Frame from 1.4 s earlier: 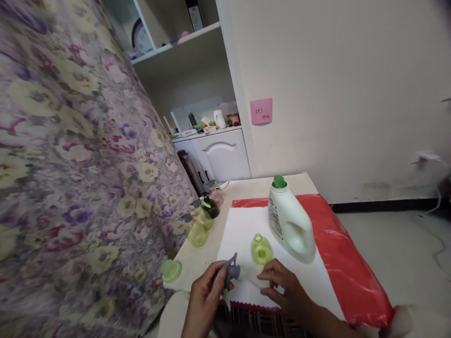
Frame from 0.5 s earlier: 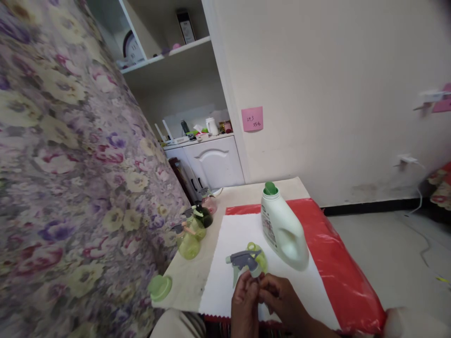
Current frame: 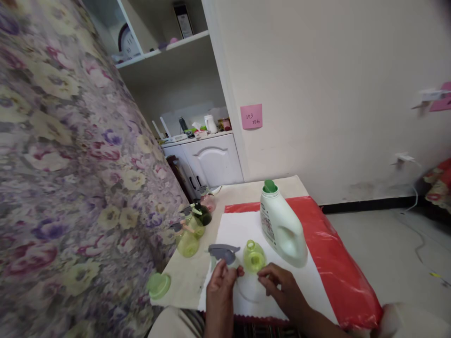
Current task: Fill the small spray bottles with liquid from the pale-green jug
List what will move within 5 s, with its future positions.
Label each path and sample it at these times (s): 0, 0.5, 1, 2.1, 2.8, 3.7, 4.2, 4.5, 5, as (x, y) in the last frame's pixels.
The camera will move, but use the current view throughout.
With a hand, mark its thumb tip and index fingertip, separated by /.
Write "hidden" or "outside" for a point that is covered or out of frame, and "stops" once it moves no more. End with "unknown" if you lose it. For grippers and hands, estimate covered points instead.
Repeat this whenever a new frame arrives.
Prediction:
round yellow-green spray bottle: (254, 257) (254, 257) (254, 257) (257, 257) (262, 271) (264, 277) stops
gray spray head with green trigger: (223, 253) (213, 211) (227, 211) (243, 234) (239, 238) (242, 238) (238, 239) stops
left hand: (233, 265)/(229, 258) (224, 220)/(223, 213) (235, 221)/(235, 216) (249, 243)/(246, 237) (249, 250)/(249, 242) (249, 251)/(253, 242) (246, 252)/(249, 243) stops
right hand: (261, 281)/(259, 280) (266, 269)/(263, 270) (268, 268)/(264, 265) (258, 275)/(259, 244) (264, 294)/(260, 253) (267, 303)/(262, 256) stops

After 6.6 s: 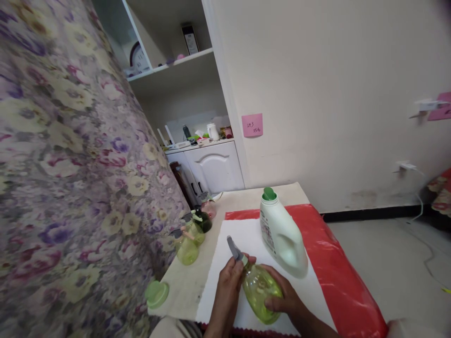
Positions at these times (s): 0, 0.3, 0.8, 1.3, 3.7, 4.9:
left hand: (244, 259)/(248, 256) (243, 262)/(249, 259) (240, 262)/(247, 257) (236, 263)/(241, 257) unknown
right hand: (270, 305)/(257, 268) (274, 300)/(256, 276) (271, 264)/(253, 283) (268, 277)/(255, 284) (267, 268)/(250, 304) (267, 270)/(254, 313)

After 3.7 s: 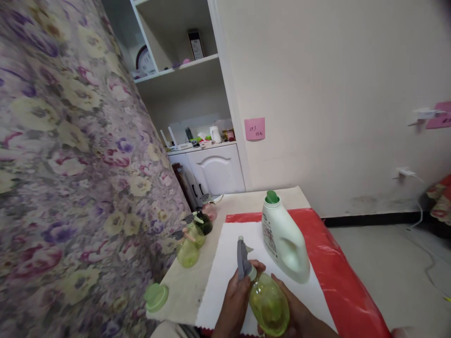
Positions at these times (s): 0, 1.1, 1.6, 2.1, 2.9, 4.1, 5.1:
gray spray head with green trigger: hidden (242, 258) (241, 260) (240, 262) (244, 262) (247, 268) (237, 257)
right hand: (270, 271)/(254, 308) (270, 273)/(257, 317) (271, 275)/(257, 318) (272, 274)/(254, 310) (273, 274)/(256, 317) unknown

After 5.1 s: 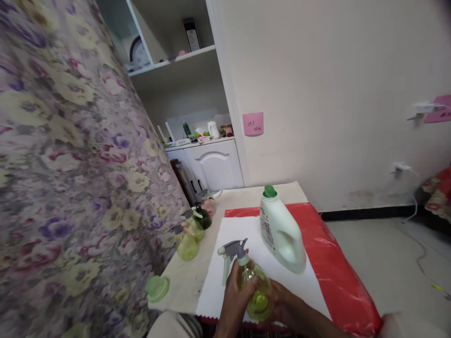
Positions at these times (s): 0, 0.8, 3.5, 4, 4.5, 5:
round yellow-green spray bottle: (256, 291) (266, 293) (302, 201) stops
gray spray head with green trigger: (234, 250) (252, 256) (301, 185) stops
left hand: (255, 274)/(247, 252) (266, 282)/(264, 260) unknown
right hand: (266, 294)/(251, 279) (265, 318)/(261, 265) (298, 204)/(306, 195) (304, 205)/(310, 195) (315, 266)/(318, 267) (274, 305)/(274, 299)

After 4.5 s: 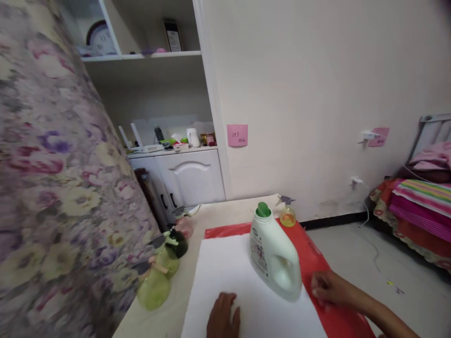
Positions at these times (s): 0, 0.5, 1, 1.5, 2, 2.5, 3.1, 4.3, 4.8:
tall ribbed yellow-green spray bottle: (154, 289) (154, 289) (150, 291) (154, 292) (267, 334) outside outside outside outside
gray spray head with peach trigger: (144, 267) (144, 267) (144, 270) (144, 270) (230, 296) (237, 299) (237, 299) (235, 318) (228, 312)
left hand: (235, 309)/(238, 300) (210, 310)/(212, 301) (162, 290)/(139, 286) (168, 293)/(150, 283) (266, 337)/(249, 311) (232, 313)/(240, 283) (240, 312)/(251, 308) (238, 328)/(248, 303) (244, 314)/(241, 298)
right hand: (315, 294)/(318, 294) outside unknown

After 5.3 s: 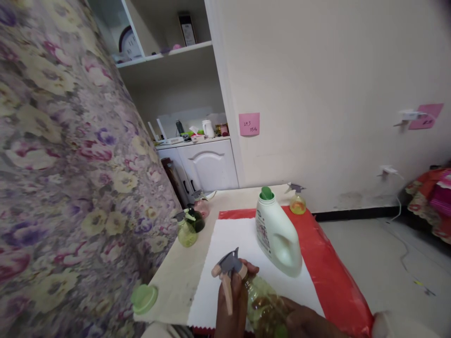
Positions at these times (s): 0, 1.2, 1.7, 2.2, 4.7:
tall ribbed yellow-green spray bottle: (266, 308) (267, 308) (257, 301) (256, 301) (241, 261)
gray spray head with peach trigger: (229, 266) (236, 259) (196, 257) (184, 265) (203, 265)
left hand: (237, 272)/(242, 265) (239, 278)/(243, 262) (209, 267)/(205, 251) (197, 272)/(194, 258) (215, 260)/(210, 254)
right hand: (285, 335)/(257, 303) outside/(254, 288) (279, 337)/(255, 291) (279, 337)/(256, 289) (255, 289)/(262, 261)

